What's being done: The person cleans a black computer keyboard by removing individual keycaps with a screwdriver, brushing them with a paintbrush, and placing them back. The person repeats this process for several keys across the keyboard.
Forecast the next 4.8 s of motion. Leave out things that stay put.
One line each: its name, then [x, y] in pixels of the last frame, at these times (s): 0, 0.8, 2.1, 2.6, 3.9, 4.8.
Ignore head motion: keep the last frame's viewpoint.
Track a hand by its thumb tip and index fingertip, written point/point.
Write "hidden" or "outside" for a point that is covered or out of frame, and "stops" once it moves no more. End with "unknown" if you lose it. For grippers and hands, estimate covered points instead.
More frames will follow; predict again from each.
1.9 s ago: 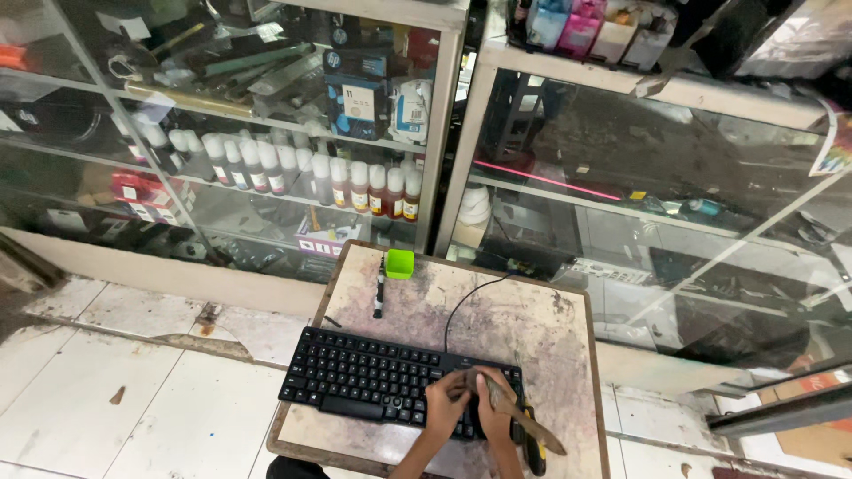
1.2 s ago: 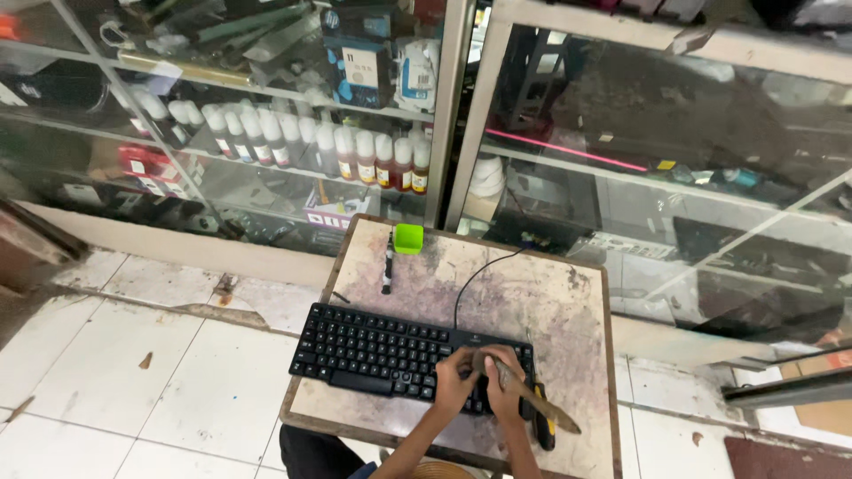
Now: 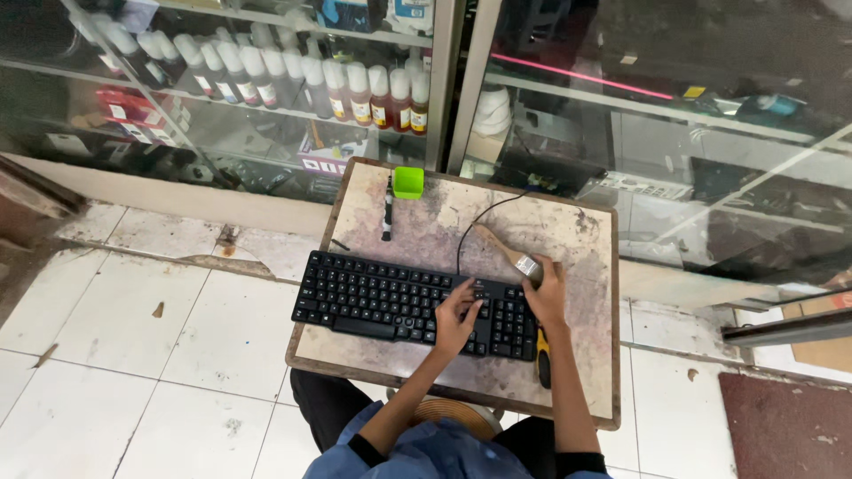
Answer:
left hand: [477, 301]/[473, 280] [478, 305]/[484, 283] [484, 312]/[492, 302] [484, 312]/[493, 303] [484, 311]/[493, 305] [328, 327]/[334, 320]
right hand: [525, 280]/[533, 256] [494, 314]/[491, 301] [503, 342]/[505, 339] [503, 341]/[505, 339] [504, 346]/[513, 330] [513, 337]/[518, 337]

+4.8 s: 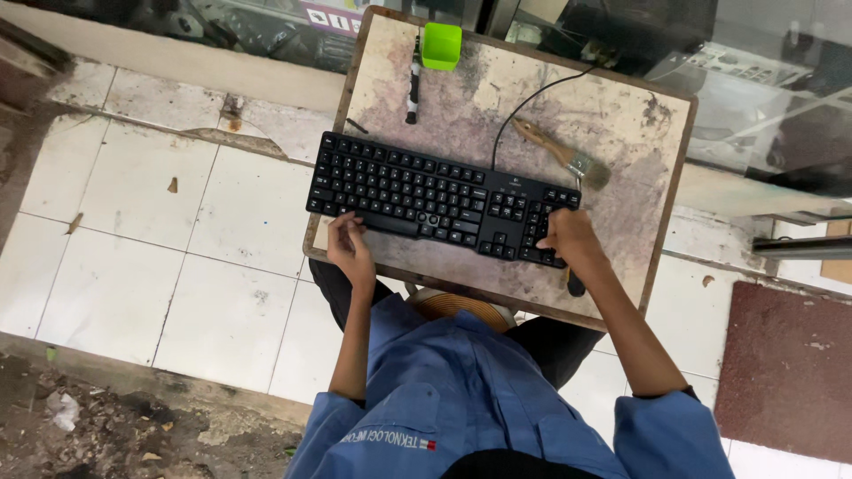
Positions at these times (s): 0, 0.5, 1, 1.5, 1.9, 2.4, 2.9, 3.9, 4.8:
black computer keyboard: [443, 201] [444, 201] [459, 206] [503, 212] [517, 212] stops
yellow and black screwdriver: [575, 273] [581, 250] [609, 266] [591, 297] [568, 326] [573, 317] [561, 285] [541, 308] [552, 312]
left hand: [346, 222]/[353, 214] [357, 209]/[299, 177] [394, 240]/[329, 177] [440, 243]/[386, 195] [454, 243]/[402, 197] [454, 244]/[405, 199] [555, 301]/[560, 252] [538, 282]/[557, 257] [531, 280]/[550, 251]
right hand: [544, 240]/[550, 241] [569, 261]/[599, 253] [580, 279]/[598, 284] [583, 316]/[596, 307] [562, 346]/[578, 322] [574, 337]/[587, 306] [555, 304]/[560, 287] [529, 331]/[542, 311] [549, 330]/[548, 297]

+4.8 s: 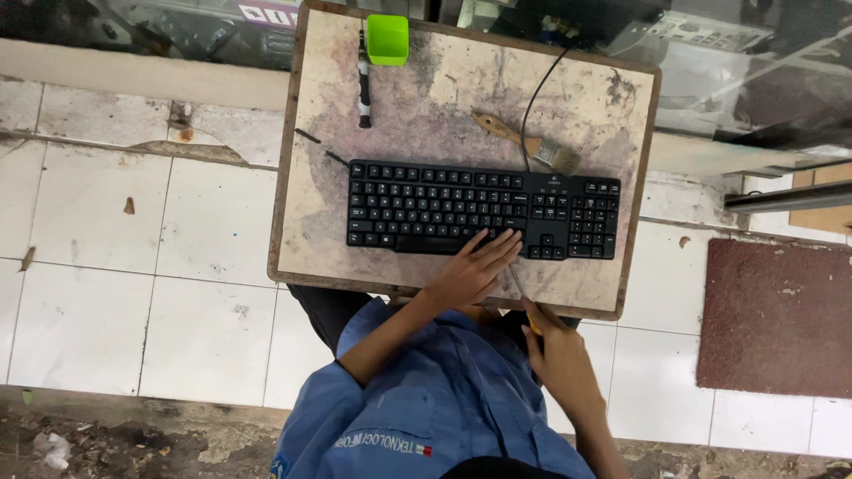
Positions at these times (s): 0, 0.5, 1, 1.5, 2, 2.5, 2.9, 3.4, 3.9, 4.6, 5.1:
yellow and black screwdriver: [528, 309] [516, 309] [516, 313] [512, 308] [517, 286] [502, 304] [505, 304] [497, 309] [505, 283] [489, 304] [502, 325]
left hand: [505, 277]/[521, 246] [502, 274]/[523, 247] [498, 267]/[522, 244] [473, 266]/[495, 241] [480, 265]/[501, 246] [482, 265]/[500, 247] [477, 266]/[497, 241] [467, 259]/[481, 239] stops
right hand: [526, 330]/[523, 295] [509, 328]/[513, 303] [511, 339]/[512, 308] [509, 331]/[505, 296] [519, 307]/[511, 286] [493, 320]/[496, 296] [498, 331]/[507, 298] [495, 336]/[497, 302] [511, 305]/[511, 302] [487, 323]/[488, 296] [501, 345]/[510, 305]

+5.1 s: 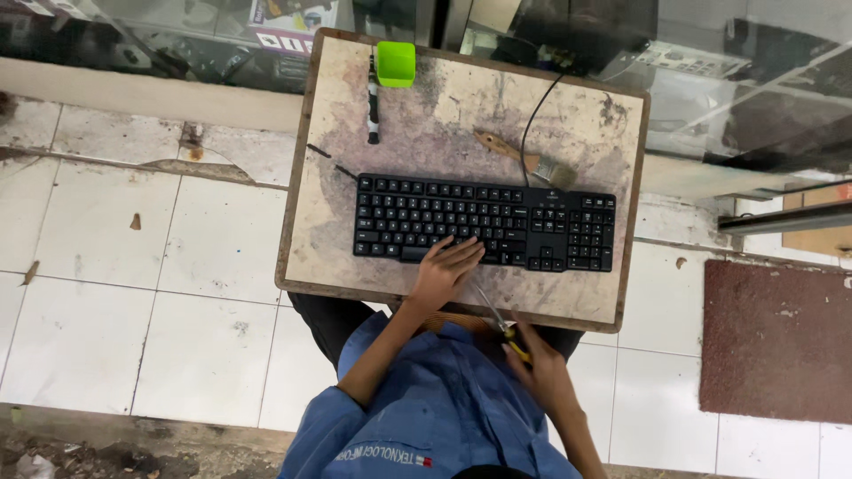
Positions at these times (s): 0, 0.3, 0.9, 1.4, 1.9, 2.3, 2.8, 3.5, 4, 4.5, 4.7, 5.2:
black computer keyboard: [483, 224] [482, 223] [475, 196] [473, 181] stops
wooden-handled paintbrush: [526, 160] [526, 160] [526, 160] [526, 160] [526, 160] [526, 160] [624, 157] [660, 296] [650, 292] [648, 260] [654, 259] [676, 254]
yellow and black screwdriver: [506, 330] [605, 274] [582, 233] [627, 171] [600, 136] stops
black keycap: hidden hidden hidden hidden hidden [462, 212] [433, 185] [417, 183] [415, 182] [419, 184] stops
left hand: [474, 263]/[485, 251] [478, 260]/[487, 250] [467, 233]/[475, 222] [465, 218]/[472, 207] [467, 215]/[473, 206] [465, 212]/[468, 199] [434, 189]/[432, 169] [413, 188]/[423, 174] [413, 189]/[413, 173] [421, 190]/[419, 174] stops
right hand: [505, 352]/[513, 312] [578, 293]/[609, 289] [562, 253]/[589, 239] [615, 182]/[628, 172] [555, 121]/[553, 101] [524, 132]/[533, 123] [578, 120]/[595, 130] [609, 209]/[611, 215] [609, 209]/[611, 215] [604, 206]/[621, 212] [609, 209]/[624, 209] [608, 212]/[621, 209]

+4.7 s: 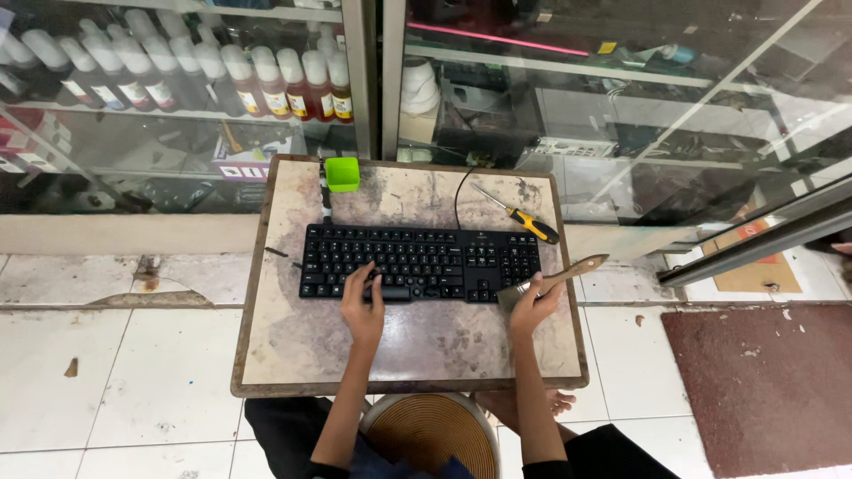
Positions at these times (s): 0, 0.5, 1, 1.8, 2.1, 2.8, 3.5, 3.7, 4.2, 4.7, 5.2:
wooden-handled paintbrush: [551, 281] [559, 279] [561, 277] [560, 283] [554, 281] [555, 278] [539, 284] [499, 319] [511, 338] [468, 337] [489, 331]
black keycap: [374, 273] [375, 271] [377, 271] [376, 273] [371, 274] [363, 273] [389, 287] [427, 311] stops
left hand: [377, 277]/[373, 264] [375, 276]/[372, 263] [376, 276]/[373, 265] [377, 277]/[374, 263] [369, 280]/[341, 259] [365, 279]/[350, 264] [394, 297]/[387, 280] [426, 319]/[427, 306] stops
right hand: [540, 271]/[553, 270] [541, 274]/[551, 271] [539, 274]/[549, 271] [542, 281]/[540, 288] [542, 281]/[541, 287] [542, 280]/[538, 297] [508, 287]/[503, 302] [453, 315]/[446, 307] [448, 320]/[437, 309] [444, 316]/[434, 309] [440, 322]/[438, 316]

